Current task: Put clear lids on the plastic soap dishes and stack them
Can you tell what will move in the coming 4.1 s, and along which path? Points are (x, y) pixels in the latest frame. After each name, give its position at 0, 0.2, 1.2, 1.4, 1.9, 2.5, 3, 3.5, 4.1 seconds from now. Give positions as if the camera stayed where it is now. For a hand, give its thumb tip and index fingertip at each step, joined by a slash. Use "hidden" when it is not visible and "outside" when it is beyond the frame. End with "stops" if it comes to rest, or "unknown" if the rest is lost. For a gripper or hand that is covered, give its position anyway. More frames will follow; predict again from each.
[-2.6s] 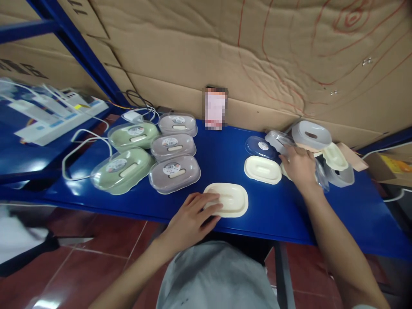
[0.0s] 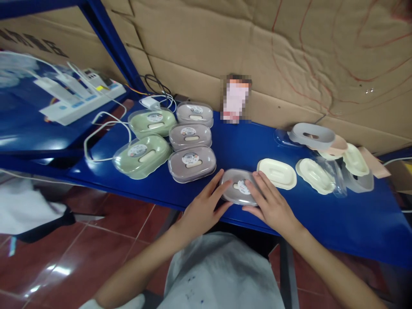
cream soap dish base: (239, 188) (240, 187) (241, 146) (189, 119) (180, 117) stops
gray slotted soap dish tray: (240, 188) (240, 187) (240, 144) (188, 117) (180, 115) stops
clear lid with sticker: (241, 185) (241, 184) (244, 139) (188, 113) (179, 111) stops
cream soap dish base: (277, 173) (277, 173) (277, 173) (277, 173) (268, 166) (245, 184) stops
gray slotted soap dish tray: (312, 136) (312, 136) (312, 136) (312, 136) (312, 136) (309, 136) (245, 183) stops
clear lid with sticker: (285, 137) (285, 137) (285, 137) (285, 137) (285, 137) (285, 137) (285, 137) (286, 138) (253, 164)
left hand: (228, 202)/(232, 181) (227, 200)/(231, 180) (222, 198)/(224, 179) (225, 201)/(230, 189) (225, 203)/(230, 195) (231, 204)/(239, 192) (228, 198)/(233, 187) (228, 198)/(230, 189) (226, 197)/(228, 179)
right hand: (244, 206)/(244, 181) (246, 204)/(244, 180) (243, 163)/(250, 133) (198, 134)/(198, 106) (256, 155)/(255, 142) (305, 144)/(304, 140) (251, 202)/(240, 196) (279, 154)/(282, 139) (259, 181)/(256, 158)

